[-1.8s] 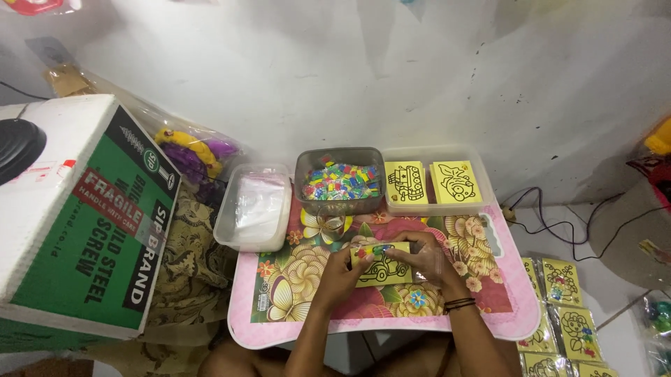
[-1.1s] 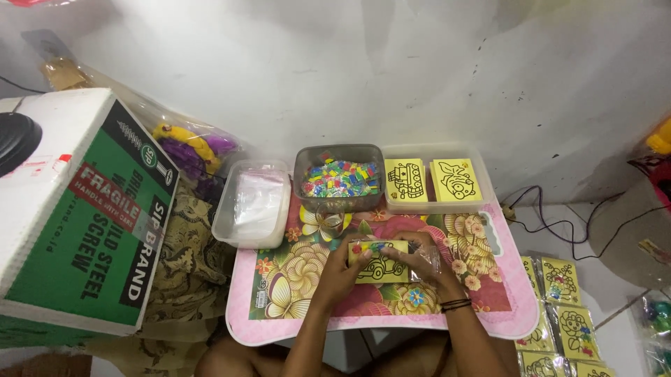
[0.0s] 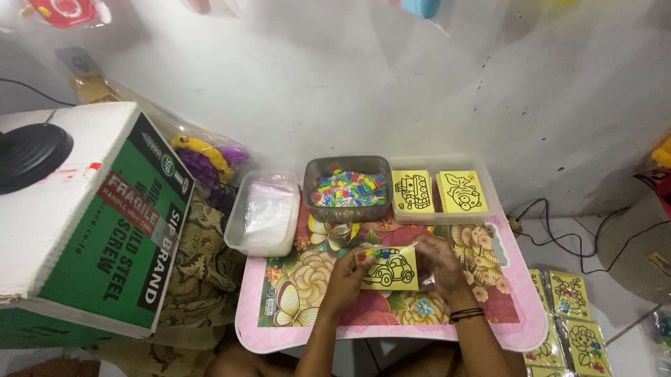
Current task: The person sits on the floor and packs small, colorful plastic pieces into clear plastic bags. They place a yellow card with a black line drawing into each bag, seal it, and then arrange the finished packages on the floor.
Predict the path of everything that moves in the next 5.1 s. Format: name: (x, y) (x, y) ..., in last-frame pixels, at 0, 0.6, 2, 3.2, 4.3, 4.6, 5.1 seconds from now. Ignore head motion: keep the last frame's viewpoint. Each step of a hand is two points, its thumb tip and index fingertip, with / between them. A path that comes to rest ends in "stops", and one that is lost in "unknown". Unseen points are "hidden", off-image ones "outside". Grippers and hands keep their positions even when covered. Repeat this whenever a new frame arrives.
thin wooden stick: hidden hidden (335, 224) (465, 239) stops
left hand: (372, 260)/(377, 255) (372, 257)/(373, 263) (373, 258)/(372, 265) (369, 256)/(373, 263) (371, 255)/(371, 270) stops
right hand: (420, 246)/(410, 247) (352, 228)/(347, 228) (349, 238)/(349, 233) (455, 242)/(455, 243) (458, 242)/(456, 242) (463, 236)/(462, 242) (463, 237)/(462, 240)

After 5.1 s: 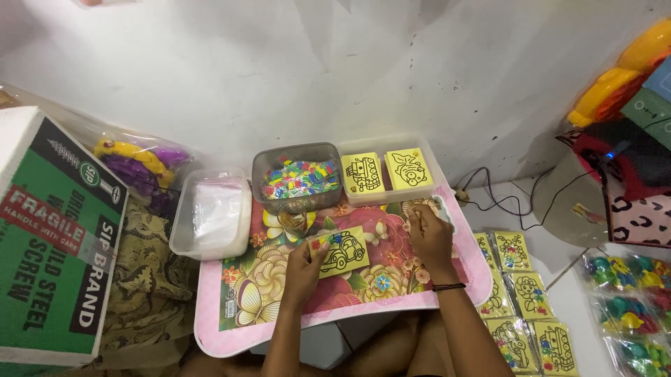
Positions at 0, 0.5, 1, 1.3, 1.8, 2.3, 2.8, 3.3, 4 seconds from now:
right hand: (412, 211)/(412, 214) (410, 212)/(409, 212) (415, 214)/(408, 204) (412, 211)/(410, 206) (413, 211)/(414, 210) (412, 215)/(412, 212) (412, 215)/(420, 199) (398, 223)/(400, 215) (361, 240)/(362, 234)

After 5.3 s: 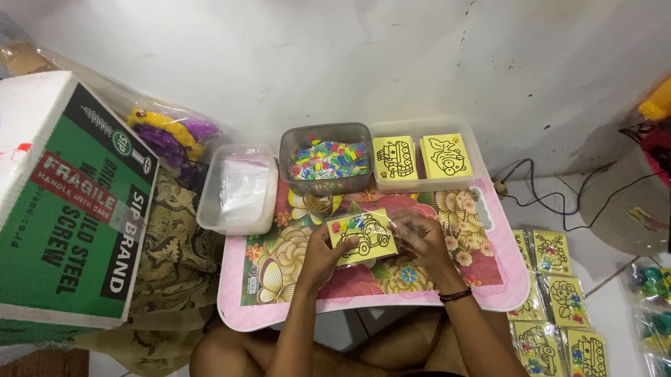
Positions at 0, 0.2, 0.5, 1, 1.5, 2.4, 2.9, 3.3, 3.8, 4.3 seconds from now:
clear bag with yellow car card and colorful pieces: (364, 237) (364, 236) (362, 237) (361, 237) (358, 230) (381, 238) (369, 223) (368, 224) (376, 232) (377, 238)
left hand: (358, 242)/(350, 232) (358, 242)/(351, 231) (358, 242)/(352, 230) (357, 241)/(351, 228) (355, 233)/(349, 229) (368, 245)/(365, 254) (355, 235)/(354, 226) (357, 236)/(356, 226) (361, 236)/(363, 236) (358, 237)/(360, 230)
right hand: (391, 225)/(389, 229) (392, 226)/(387, 231) (387, 229)/(383, 234) (386, 230)/(376, 241) (383, 239)/(414, 185) (404, 219)/(416, 190) (393, 229)/(390, 222) (395, 229)/(391, 224) (396, 230)/(397, 213) (394, 232)/(391, 224)

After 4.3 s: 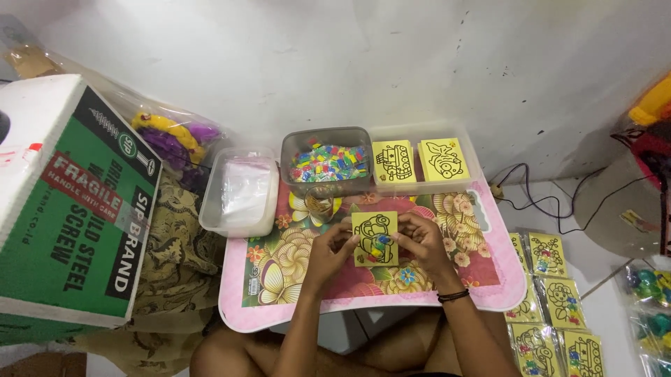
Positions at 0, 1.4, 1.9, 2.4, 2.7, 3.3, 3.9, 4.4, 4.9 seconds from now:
clear bag with yellow car card and colorful pieces: (375, 239) (375, 250) (379, 253) (379, 251) (375, 250) (377, 251) (376, 249) stops
left hand: (357, 237)/(359, 231) (346, 227)/(353, 220) (351, 228)/(357, 231) (348, 227)/(354, 225) (351, 228)/(355, 233) (352, 230)/(358, 236) (350, 228)/(357, 233) stops
right hand: (393, 233)/(390, 225) (390, 236)/(390, 217) (390, 231)/(390, 223) (391, 226)/(394, 207) (396, 222)/(398, 208) (395, 223)/(396, 218) (396, 219)/(390, 214) (392, 226)/(398, 203) (391, 225)/(389, 211)

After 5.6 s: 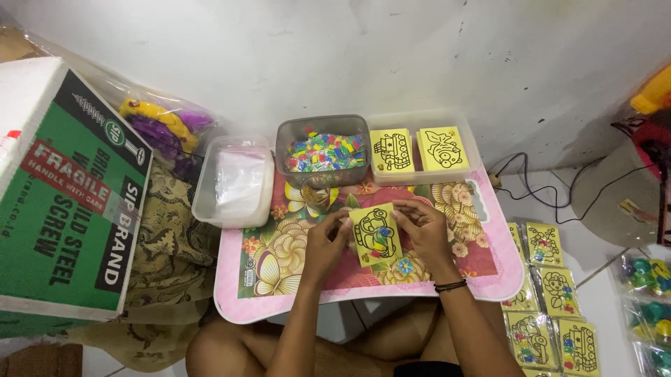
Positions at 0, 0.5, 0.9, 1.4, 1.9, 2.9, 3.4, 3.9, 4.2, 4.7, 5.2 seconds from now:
clear bag with yellow car card and colorful pieces: (375, 235) (375, 229) (441, 217) (601, 247) (572, 271) (528, 271) (527, 270) (530, 277) stops
left hand: (348, 220)/(353, 219) (352, 224)/(356, 229) (354, 229)/(355, 233) (361, 226)/(361, 228) (361, 233)/(359, 235) (363, 233)/(361, 235) stops
right hand: (392, 214)/(393, 201) (390, 218)/(391, 208) (458, 207)/(459, 198) (622, 245)/(631, 237) (586, 268)/(592, 263) (516, 271)/(533, 269) (505, 270)/(516, 261) (534, 279)/(547, 263) (548, 279)/(546, 268) (546, 283)/(544, 269) (545, 268)/(544, 260)

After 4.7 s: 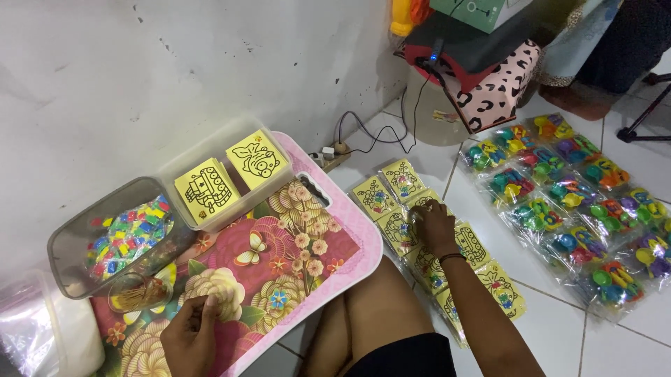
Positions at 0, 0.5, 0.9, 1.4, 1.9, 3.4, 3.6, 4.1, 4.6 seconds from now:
right hand: (419, 223)/(413, 212) (411, 211)/(409, 204) (390, 199)/(389, 176) (376, 200)/(382, 176) (371, 193)/(382, 171) (399, 195)/(394, 176) (398, 194)/(392, 176) (383, 198)/(393, 176) (389, 195)/(398, 173)

